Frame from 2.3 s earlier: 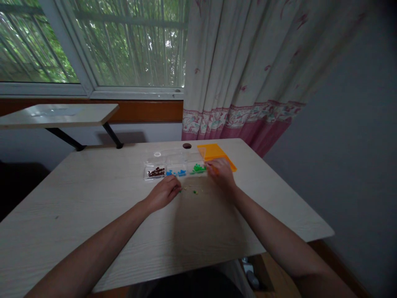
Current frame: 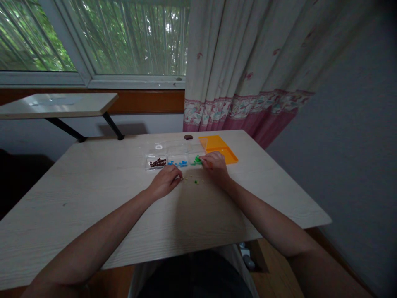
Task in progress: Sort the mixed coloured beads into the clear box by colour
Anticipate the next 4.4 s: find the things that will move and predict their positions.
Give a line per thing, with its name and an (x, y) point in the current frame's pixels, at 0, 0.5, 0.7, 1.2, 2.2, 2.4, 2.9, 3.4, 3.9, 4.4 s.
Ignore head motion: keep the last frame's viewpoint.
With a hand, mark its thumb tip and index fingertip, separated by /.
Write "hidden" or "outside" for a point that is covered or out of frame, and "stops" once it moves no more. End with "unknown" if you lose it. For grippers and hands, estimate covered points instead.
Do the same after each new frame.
right hand: (202, 160)/(200, 159) (187, 182)/(184, 178) (187, 181)/(186, 178) (190, 176)/(188, 174) (192, 172)/(190, 171) (191, 176)/(189, 173) (185, 181)/(184, 177) (185, 177)/(184, 177) (212, 153)/(211, 153) (219, 152)/(219, 153)

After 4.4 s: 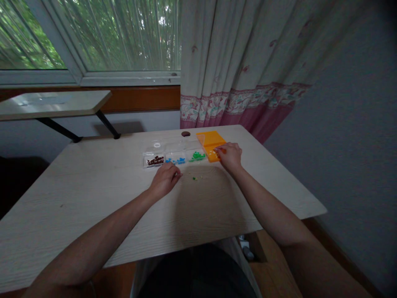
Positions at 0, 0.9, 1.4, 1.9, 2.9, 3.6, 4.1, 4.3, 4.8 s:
left hand: (180, 174)/(179, 176) (179, 167)/(178, 172) (179, 167)/(178, 173) (179, 168)/(183, 170) (184, 180)/(191, 174) (183, 177)/(182, 177) (183, 177)/(181, 176) (182, 177)/(180, 177) (181, 175)/(181, 173)
right hand: (217, 147)/(217, 149) (182, 172)/(180, 169) (183, 172)/(181, 172) (206, 151)/(204, 152) (203, 172)/(199, 173) (205, 172)/(203, 174) (218, 146)/(215, 146) stops

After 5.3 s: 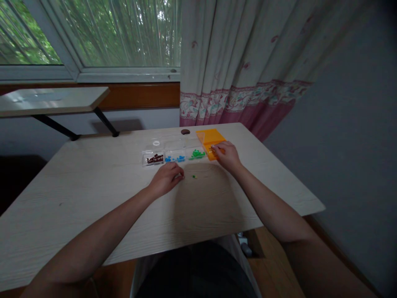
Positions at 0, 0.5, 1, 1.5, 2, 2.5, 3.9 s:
left hand: (183, 177)/(183, 176) (181, 169)/(181, 172) (183, 168)/(183, 174) (182, 168)/(181, 174) (183, 168)/(186, 171) (189, 184)/(197, 173) (189, 183)/(192, 179)
right hand: (213, 147)/(212, 149) (190, 171)/(188, 165) (187, 172)/(185, 171) (188, 173)/(184, 172) (193, 166)/(190, 165) (219, 144)/(217, 144) (218, 144)/(217, 144)

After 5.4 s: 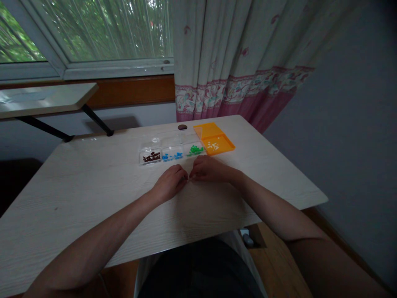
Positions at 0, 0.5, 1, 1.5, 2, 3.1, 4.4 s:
left hand: (187, 180)/(187, 180) (181, 169)/(180, 170) (180, 167)/(178, 162) (180, 167)/(180, 160) (181, 169)/(182, 160) (173, 164)/(177, 157) (154, 155)/(155, 139)
right hand: (194, 178)/(191, 178) (208, 143)/(209, 143) (211, 143)/(209, 143) (186, 167)/(181, 164) (185, 170)/(183, 171) (209, 140)/(207, 140) (200, 148)/(198, 139)

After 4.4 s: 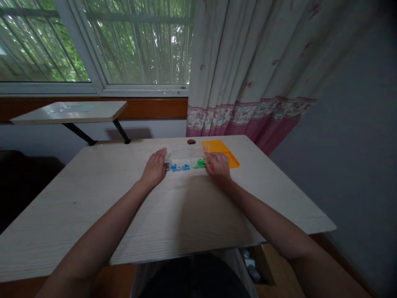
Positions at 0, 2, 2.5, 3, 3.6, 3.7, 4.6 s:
orange plastic case: (220, 151) (220, 154) (226, 160) (224, 162) (222, 159) (216, 162) (216, 162)
clear box of green beads: (200, 163) (201, 163) (201, 163) (201, 163) (201, 163) (201, 163) (219, 154)
left hand: (163, 164)/(166, 150) (181, 176)/(184, 166) (182, 176)/(184, 166) (182, 175)/(184, 166) stops
right hand: (206, 162)/(205, 153) (224, 149)/(222, 150) (232, 150)/(230, 147) (224, 156)/(222, 150) (221, 149)/(223, 144) (211, 154)/(210, 145) (211, 161)/(210, 144)

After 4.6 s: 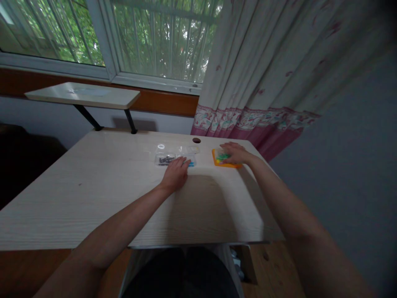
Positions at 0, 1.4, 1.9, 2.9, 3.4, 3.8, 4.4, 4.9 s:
clear box of brown beads: (166, 160) (188, 166) (212, 151) (229, 152) stops
small empty clear box: (192, 150) (192, 150) (192, 150) (191, 150) (224, 132) (230, 143) (240, 143) (240, 143)
left hand: (185, 171)/(191, 161) (185, 173)/(184, 151) (183, 171)/(180, 148) (180, 165)/(177, 147) stops
right hand: (214, 162)/(215, 145) (200, 173)/(196, 150) (213, 158)/(211, 139) (191, 156)/(190, 145) (225, 141)/(226, 127) (229, 152)/(232, 136) (202, 161)/(203, 155) (206, 162)/(206, 155)

